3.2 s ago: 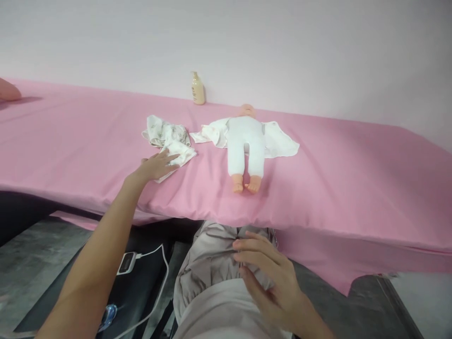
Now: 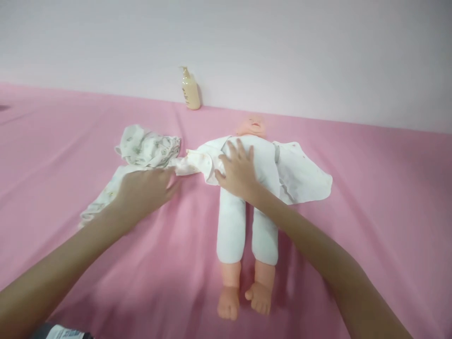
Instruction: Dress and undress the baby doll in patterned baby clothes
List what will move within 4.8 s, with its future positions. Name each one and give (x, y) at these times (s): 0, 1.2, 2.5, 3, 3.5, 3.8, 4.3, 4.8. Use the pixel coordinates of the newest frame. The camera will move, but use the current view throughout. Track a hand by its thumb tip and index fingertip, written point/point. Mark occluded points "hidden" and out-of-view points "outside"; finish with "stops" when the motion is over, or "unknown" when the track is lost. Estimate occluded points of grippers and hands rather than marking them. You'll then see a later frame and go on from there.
baby doll with white body: (251, 169) (246, 166) (256, 164) (256, 166) (255, 164) (254, 159) (213, 116) (209, 102)
white patterned baby shirt: (286, 171) (286, 171) (290, 173) (299, 176) (294, 175) (289, 176) (267, 177) (265, 175)
right hand: (218, 168)/(222, 162) (225, 147)/(227, 143) (250, 136)/(249, 122) (247, 133)/(244, 122) (280, 148)/(283, 150) (287, 154)/(282, 157) (283, 146)/(284, 155) (252, 84)/(234, 102)

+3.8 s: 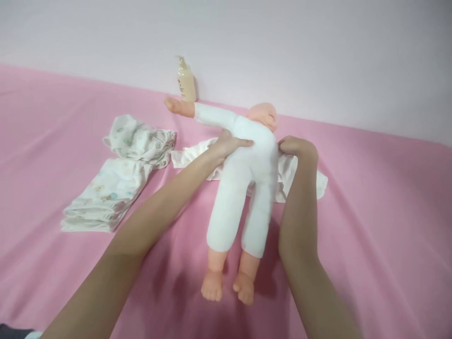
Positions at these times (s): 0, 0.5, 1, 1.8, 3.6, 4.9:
baby doll with white body: (251, 155) (214, 111) (212, 98) (209, 135) (186, 132) hidden
white patterned baby shirt: (282, 173) (262, 174) (263, 171) (263, 171) (263, 171) (258, 174)
left hand: (254, 142)/(246, 131) (209, 98)/(203, 83) (194, 81)/(203, 83) (205, 123)/(203, 123) (179, 119)/(181, 127) unknown
right hand: (281, 152)/(277, 155) (278, 145)/(278, 154) (253, 83)/(233, 99) (226, 125)/(220, 132) unknown

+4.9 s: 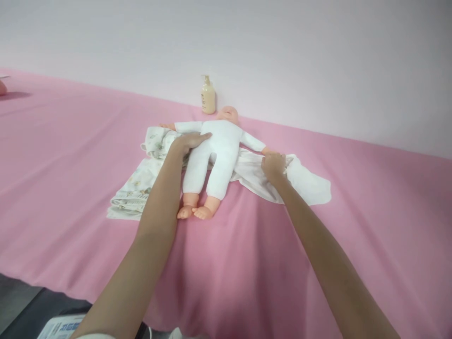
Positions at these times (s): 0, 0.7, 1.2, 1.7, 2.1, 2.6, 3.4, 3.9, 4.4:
baby doll with white body: hidden (219, 142) (221, 184) stops
white patterned baby shirt: (275, 179) hidden hidden outside outside outside outside outside outside

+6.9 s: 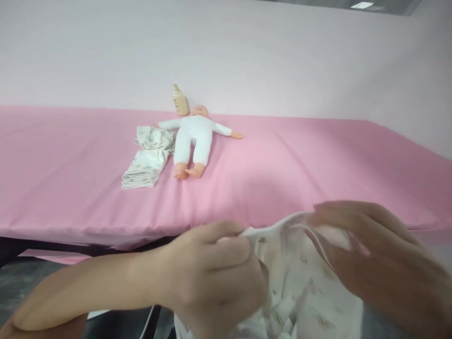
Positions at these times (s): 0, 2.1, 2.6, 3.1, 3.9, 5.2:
white patterned baby shirt: (297, 278) (265, 265) (231, 278) (223, 272) (238, 266) (141, 166)
left hand: (246, 278)/(248, 281) (266, 317)/(274, 282) unknown
right hand: (331, 234)/(331, 260) (262, 207)/(260, 203) (250, 287)/(230, 283) (239, 288)/(223, 279) (270, 260)/(253, 249) (249, 264)/(241, 271)

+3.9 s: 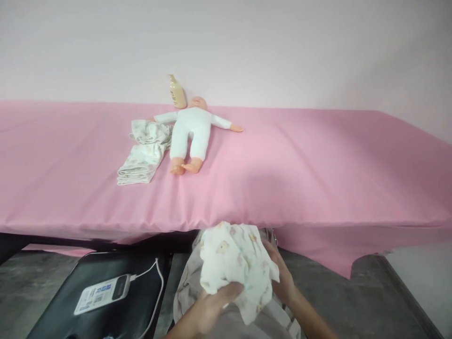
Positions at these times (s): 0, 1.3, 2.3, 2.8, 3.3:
white patterned baby shirt: (237, 264) (134, 160) (108, 171) stops
left hand: (242, 276)/(244, 253) (127, 182)/(136, 175) (119, 154)/(96, 134) (153, 160)/(143, 156) (164, 152)/(150, 146)
right hand: (270, 260)/(252, 247) (247, 263)/(239, 271) (251, 258)/(247, 266) (240, 265)/(236, 273) (232, 128)/(227, 132)

